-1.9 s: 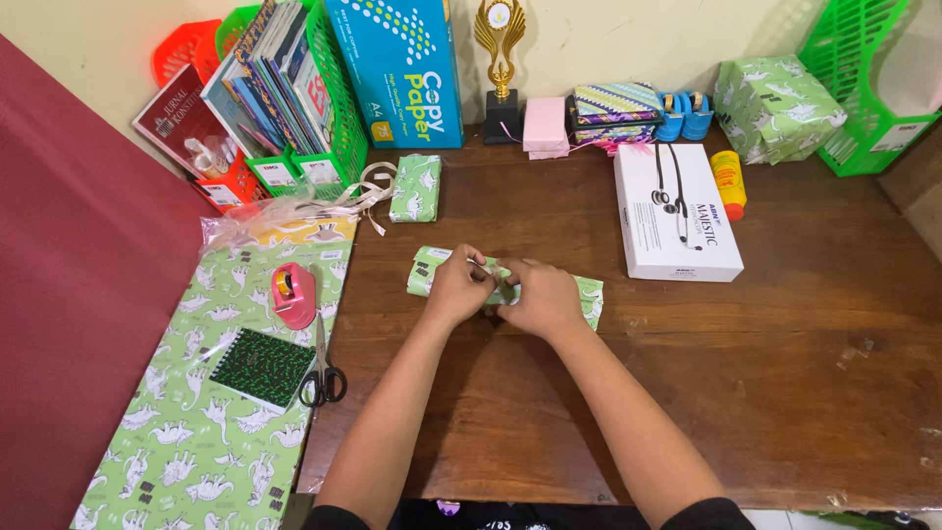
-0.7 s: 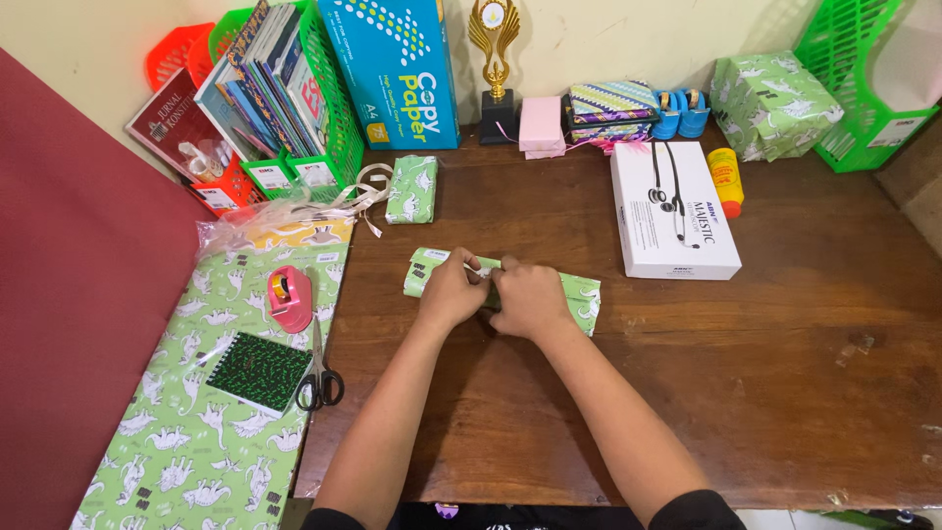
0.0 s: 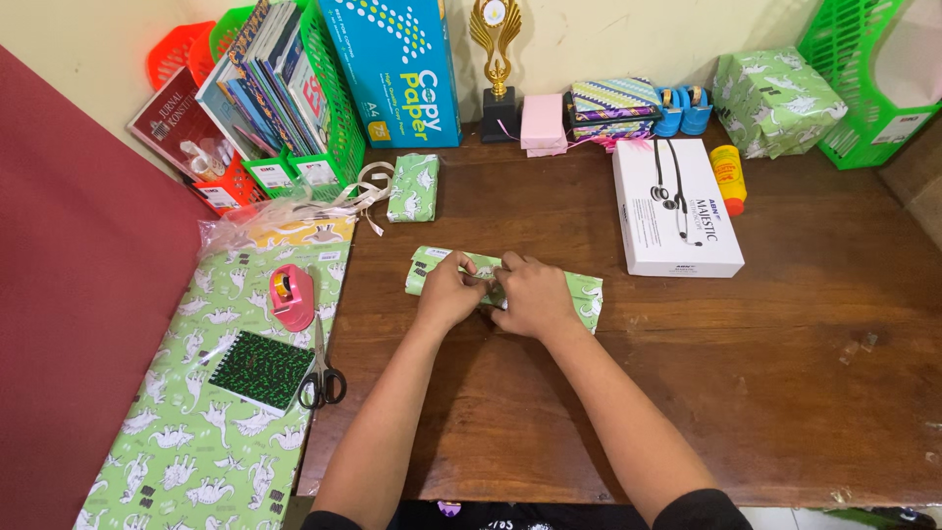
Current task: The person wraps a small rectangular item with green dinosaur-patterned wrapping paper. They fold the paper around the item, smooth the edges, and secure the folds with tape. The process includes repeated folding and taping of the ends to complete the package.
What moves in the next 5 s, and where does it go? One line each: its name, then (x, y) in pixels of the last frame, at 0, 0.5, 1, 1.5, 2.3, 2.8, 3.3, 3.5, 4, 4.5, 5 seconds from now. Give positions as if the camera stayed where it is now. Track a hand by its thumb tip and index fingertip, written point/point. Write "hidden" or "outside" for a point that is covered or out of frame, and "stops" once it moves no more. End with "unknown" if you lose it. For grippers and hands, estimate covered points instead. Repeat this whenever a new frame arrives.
left hand: (488, 284)/(470, 274) (484, 288)/(470, 281) (472, 302)/(489, 278) (474, 301)/(482, 282) (495, 312)/(498, 275) (488, 305)/(489, 264) (486, 305)/(488, 280) (489, 305)/(495, 264) (437, 262)/(433, 250) (440, 272)/(448, 250) (480, 298)/(483, 265)
right hand: (498, 310)/(504, 281) (501, 309)/(503, 279) (493, 311)/(504, 279) (500, 310)/(505, 276) (502, 311)/(521, 275) (503, 307)/(512, 278) (499, 307)/(519, 267) (500, 309)/(522, 272) (502, 301)/(494, 271) (494, 303)/(496, 278) (539, 276)/(537, 271)

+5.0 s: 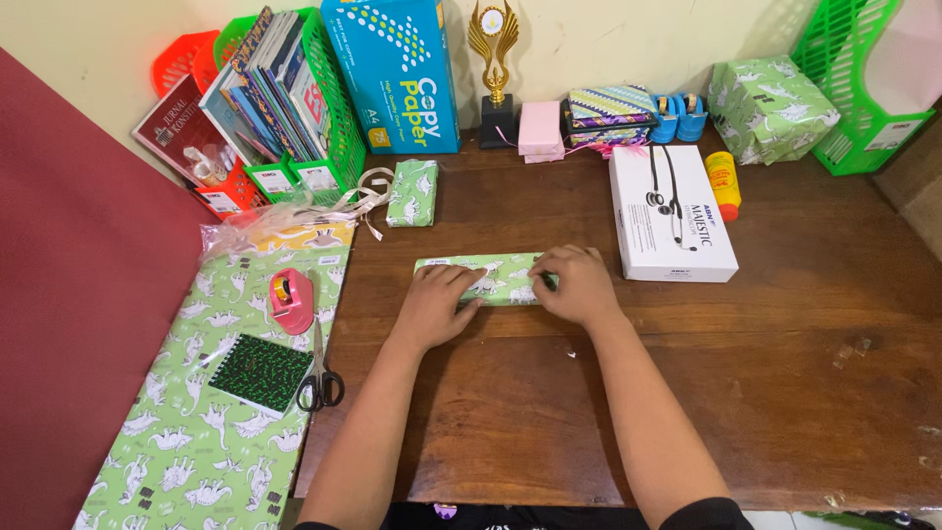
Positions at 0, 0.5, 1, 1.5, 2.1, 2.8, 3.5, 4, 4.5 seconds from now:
left hand: (479, 302)/(482, 270) (489, 307)/(486, 275) (489, 308)/(483, 270) (493, 316)/(497, 278) (494, 315)/(497, 284) (493, 313)/(495, 269) (493, 314)/(494, 284) (493, 314)/(492, 264) (495, 313)/(497, 286)
right hand: (537, 280)/(536, 275) (506, 291)/(498, 269) (504, 307)/(508, 261) (502, 307)/(505, 269) (506, 306)/(517, 282) (503, 306)/(508, 267) (503, 307)/(501, 267) (504, 307)/(508, 274) (503, 306)/(506, 266)

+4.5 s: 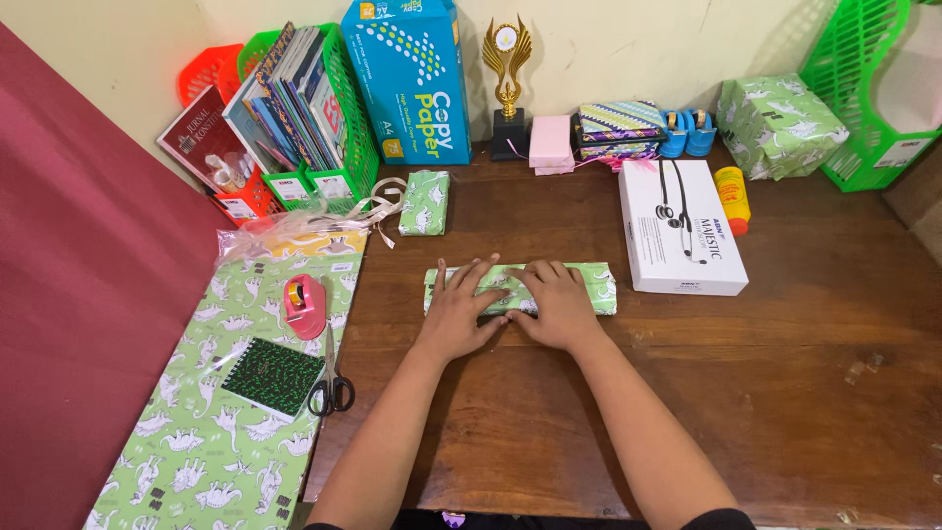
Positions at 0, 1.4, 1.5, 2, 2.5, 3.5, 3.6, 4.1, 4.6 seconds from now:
left hand: (503, 321)/(505, 295) (499, 320)/(501, 295) (499, 319)/(499, 297) (502, 322)/(507, 299) (506, 321)/(500, 271) (490, 294)/(483, 294) (469, 283)/(464, 279) (278, 294)/(273, 289) (281, 304)/(283, 313)
right hand: (512, 315)/(514, 275) (511, 316)/(509, 275) (510, 316)/(511, 276) (512, 315)/(513, 276) (510, 316)/(514, 279) (495, 300)/(495, 269) (474, 301)/(478, 271) (317, 333)/(306, 288) (283, 327)/(278, 287)

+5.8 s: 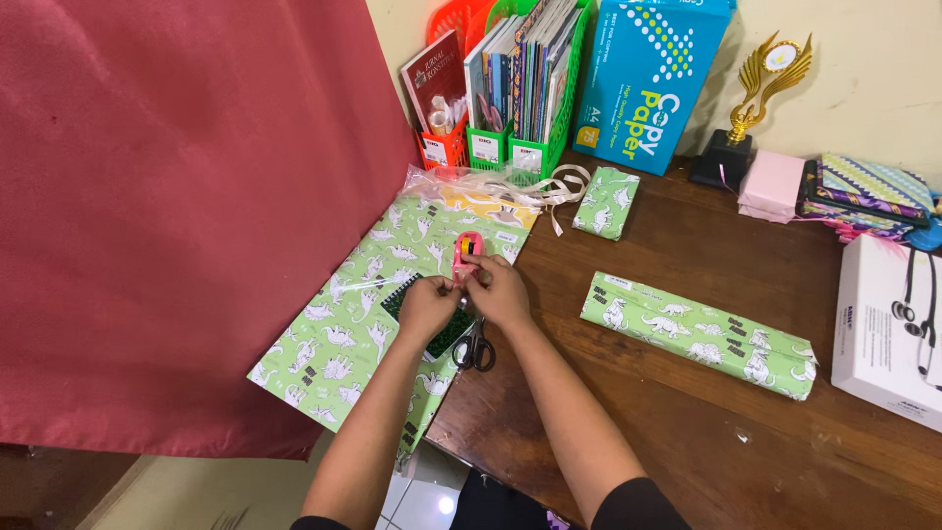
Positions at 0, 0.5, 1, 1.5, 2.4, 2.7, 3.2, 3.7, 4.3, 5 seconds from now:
long package in green dinosaur paper: (698, 334) (698, 334) (698, 334) (698, 334) (704, 343) (716, 370) (732, 383) (736, 390) stops
strip of clear tape: (456, 283) (458, 282) (462, 285) (515, 290) (675, 325) (667, 334) (693, 342) (702, 346) (714, 334) (696, 334)
left hand: (460, 289)/(457, 292) (465, 284)/(459, 291) (467, 292)/(462, 296) (513, 306)/(502, 294) (675, 322)/(670, 322) (673, 328)/(670, 333) (679, 341)/(674, 347) (688, 354)/(688, 353) (686, 360)/(701, 332) (681, 328)/(683, 334)
right hand: (465, 278)/(466, 258) (465, 277)/(465, 257) (473, 287)/(468, 261) (522, 280)/(522, 253) (699, 344)/(710, 338) (714, 355)/(726, 366) (713, 342)/(708, 340) (710, 343)/(711, 346) (738, 336)/(738, 340) (714, 338)/(712, 346)

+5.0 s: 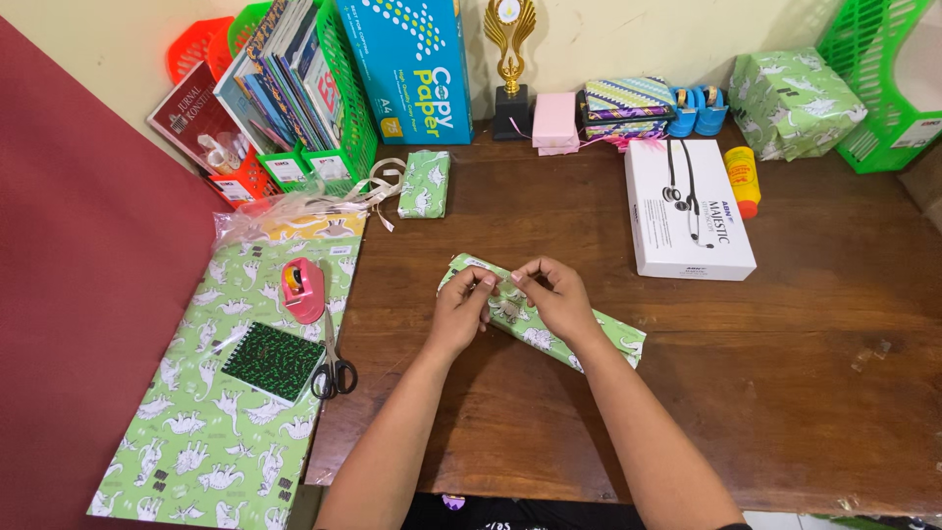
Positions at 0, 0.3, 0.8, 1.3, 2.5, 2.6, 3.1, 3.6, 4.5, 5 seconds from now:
left hand: (490, 278)/(498, 282) (489, 279)/(493, 275) (474, 269)/(489, 279) (474, 269)/(481, 258) (490, 286)/(495, 280) (497, 287)/(502, 277) (501, 288)/(504, 283) (497, 285)/(498, 289) (507, 297)/(505, 303) (503, 301)/(498, 305)

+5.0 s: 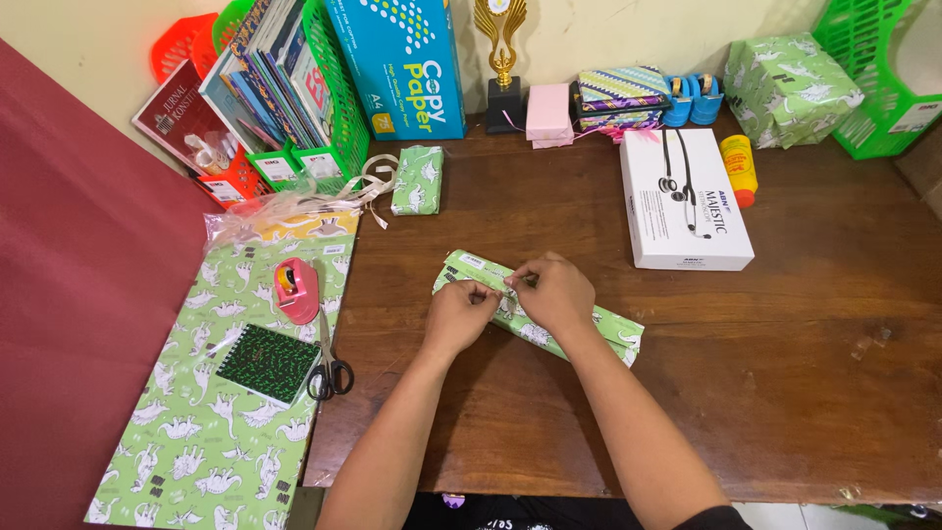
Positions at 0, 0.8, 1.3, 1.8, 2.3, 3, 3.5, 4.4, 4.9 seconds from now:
long package in green dinosaur paper: (539, 308) (539, 308) (537, 307) (535, 304) (535, 300) (532, 284) (523, 279) stops
left hand: (497, 296)/(493, 300) (498, 302)/(489, 305) (498, 301)/(488, 304) (496, 303)/(487, 305) (477, 284)/(475, 285) (462, 303)/(497, 284) (492, 310)/(496, 279) (450, 271)/(435, 279) (433, 252)/(431, 246)
right hand: (511, 281)/(517, 282) (510, 285)/(519, 284) (514, 321)/(514, 284) (511, 330)/(511, 290) (510, 328)/(503, 292) (519, 312)/(498, 304) (509, 307)/(517, 274) stops

